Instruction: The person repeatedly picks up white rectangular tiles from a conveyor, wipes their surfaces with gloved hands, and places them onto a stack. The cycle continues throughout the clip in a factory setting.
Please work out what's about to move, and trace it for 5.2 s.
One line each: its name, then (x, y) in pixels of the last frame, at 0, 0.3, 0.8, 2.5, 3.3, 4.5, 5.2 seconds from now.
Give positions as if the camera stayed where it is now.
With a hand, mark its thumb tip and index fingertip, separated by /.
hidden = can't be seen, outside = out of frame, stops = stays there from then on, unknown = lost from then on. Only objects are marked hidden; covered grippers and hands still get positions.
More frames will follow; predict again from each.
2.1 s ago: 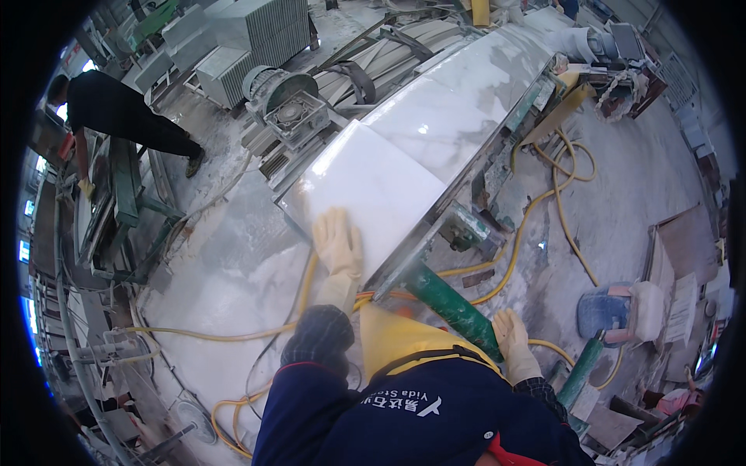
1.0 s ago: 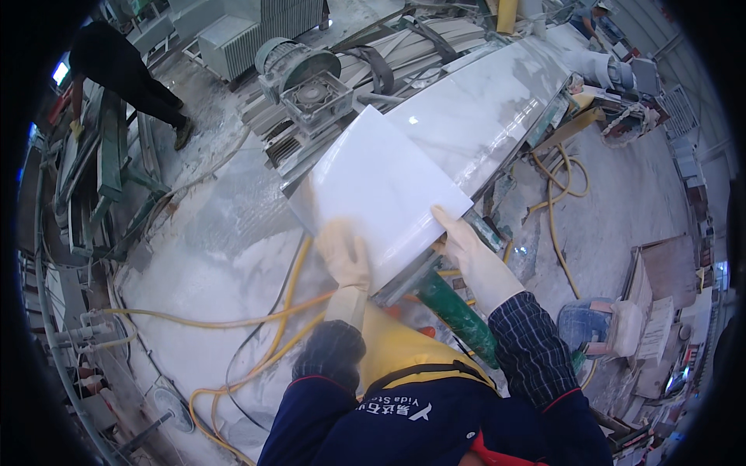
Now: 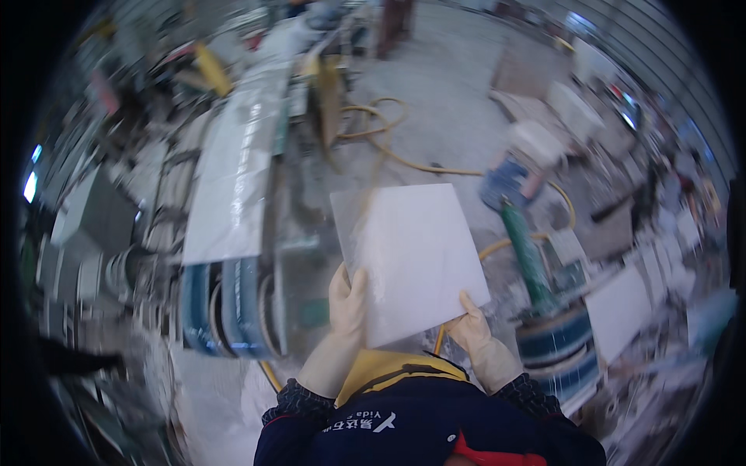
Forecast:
white marble tile with a gold-veined corner: (410, 259) (553, 307) (597, 368) (592, 349) (589, 345) (587, 332) (587, 332)
left hand: (364, 272)/(363, 260) (490, 287)/(490, 281) (543, 329)/(540, 327) (531, 318)/(526, 320) (492, 297)/(488, 295) (253, 240)/(241, 227) (240, 250)/(230, 239)
right hand: (463, 296)/(448, 287) (525, 364)/(516, 347) (525, 412)/(529, 395) (527, 375)/(527, 366) (531, 377)/(529, 373) (502, 343)/(496, 341) (429, 268)/(422, 267)

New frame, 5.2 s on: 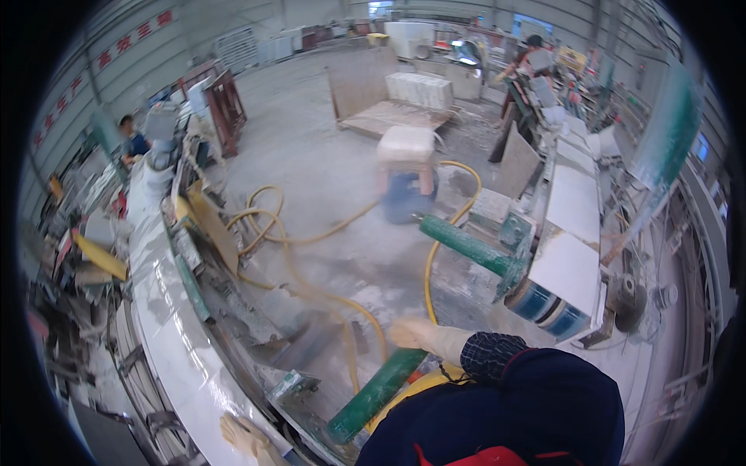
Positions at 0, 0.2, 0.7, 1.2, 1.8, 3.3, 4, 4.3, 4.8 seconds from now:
left hand: (241, 419)/(226, 415) (243, 419)/(235, 418) (249, 420)/(234, 416) (250, 427)/(235, 420) (252, 435)/(239, 425) (258, 444)/(247, 440) (262, 447)/(250, 441) (280, 462)/(264, 456) outside/(270, 461)
right hand: (399, 320)/(393, 323) (401, 329)/(400, 330) (400, 321)/(398, 324) (401, 327)/(400, 327) (398, 324)/(396, 327) (385, 328)/(381, 332) (391, 330)/(388, 328) stops

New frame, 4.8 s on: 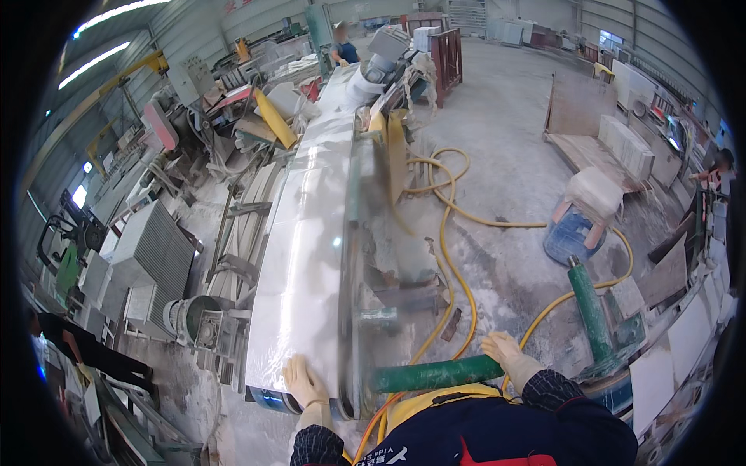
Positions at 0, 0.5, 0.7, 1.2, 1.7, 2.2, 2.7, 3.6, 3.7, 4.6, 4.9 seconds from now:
white marble tile with a grey-veined edge: (295, 347) (295, 347) (295, 347) (295, 347) (295, 347) (291, 354) (290, 356) (371, 308) (431, 299) (611, 425) (618, 416)
left hand: (308, 369)/(303, 358) (308, 372)/(303, 361) (307, 374)/(302, 363) (304, 370)/(295, 360) (307, 374)/(294, 363) (306, 377)/(295, 366) (301, 389)/(286, 389) (323, 347)/(328, 333) (366, 333)/(373, 322) (583, 407)/(585, 399) (595, 392)/(592, 387)
right hand: (492, 334)/(489, 333) (493, 334)/(489, 333) (492, 335)/(489, 333) (493, 336)/(490, 333) (480, 332)/(479, 329) (348, 303)/(346, 301) (328, 330)/(329, 328) (412, 367)/(405, 350) (458, 360)/(449, 351) (579, 444)/(582, 434) (589, 442)/(589, 429)

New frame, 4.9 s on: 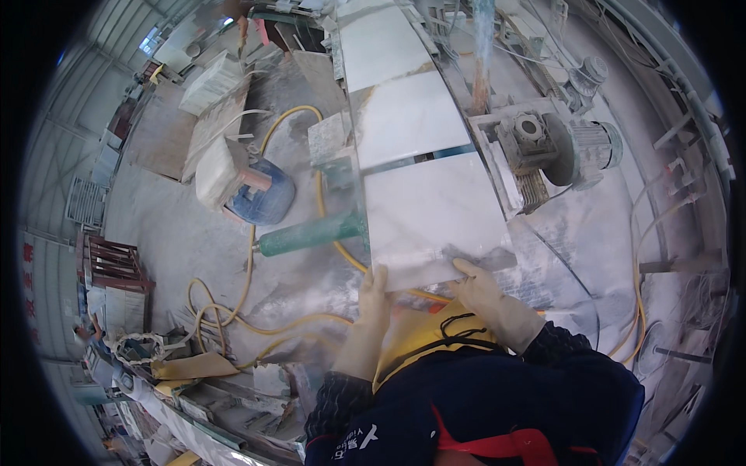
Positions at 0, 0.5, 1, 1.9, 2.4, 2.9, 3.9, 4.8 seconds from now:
white marble tile with a grey-veined edge: (436, 221) (431, 209) (428, 201) (426, 195) (428, 187) (423, 183) (422, 179) (412, 168)
left hand: (387, 269)/(386, 259) (387, 262)/(385, 249) (380, 252)/(382, 246) (385, 251)/(385, 245) (368, 278)/(363, 266) (313, 442)/(314, 437) (316, 456)/(306, 460) outside
right hand: (461, 261)/(443, 261) (453, 257)/(443, 254) (446, 265)/(443, 254) (449, 255)/(446, 243) (448, 253)/(442, 237) (453, 231)/(443, 229) (432, 214)/(426, 212) (336, 302)/(339, 307)

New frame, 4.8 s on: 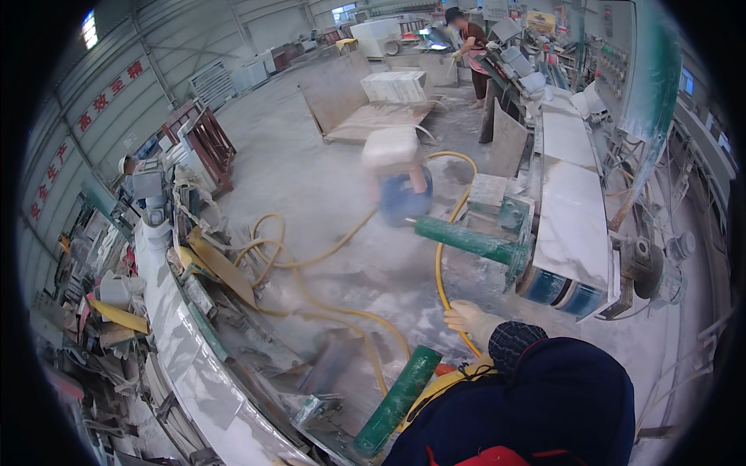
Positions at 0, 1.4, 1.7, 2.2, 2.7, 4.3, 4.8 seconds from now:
left hand: (293, 455)/(277, 455) outside/(279, 465) outside outside outside outside outside
right hand: (451, 301)/(451, 306) (459, 314)/(458, 315) (459, 313)/(458, 314) (459, 315)/(458, 315) (460, 318)/(460, 316) (404, 345)/(400, 347) (404, 344)/(401, 345)

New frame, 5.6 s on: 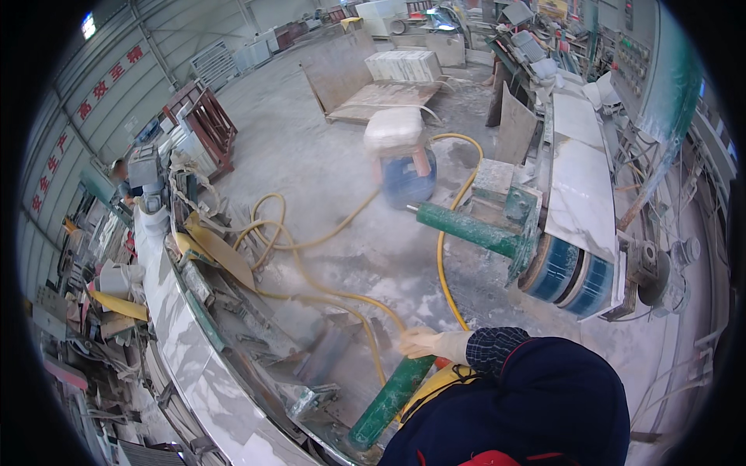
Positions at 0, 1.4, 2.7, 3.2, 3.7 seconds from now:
white marble tile with broad grey patches: (259, 451) (259, 451) (259, 451) outside outside
right hand: (402, 336)/(400, 336) (404, 337)/(401, 336) (407, 336)/(405, 338) (323, 417)/(320, 412) (303, 464)/(305, 461)

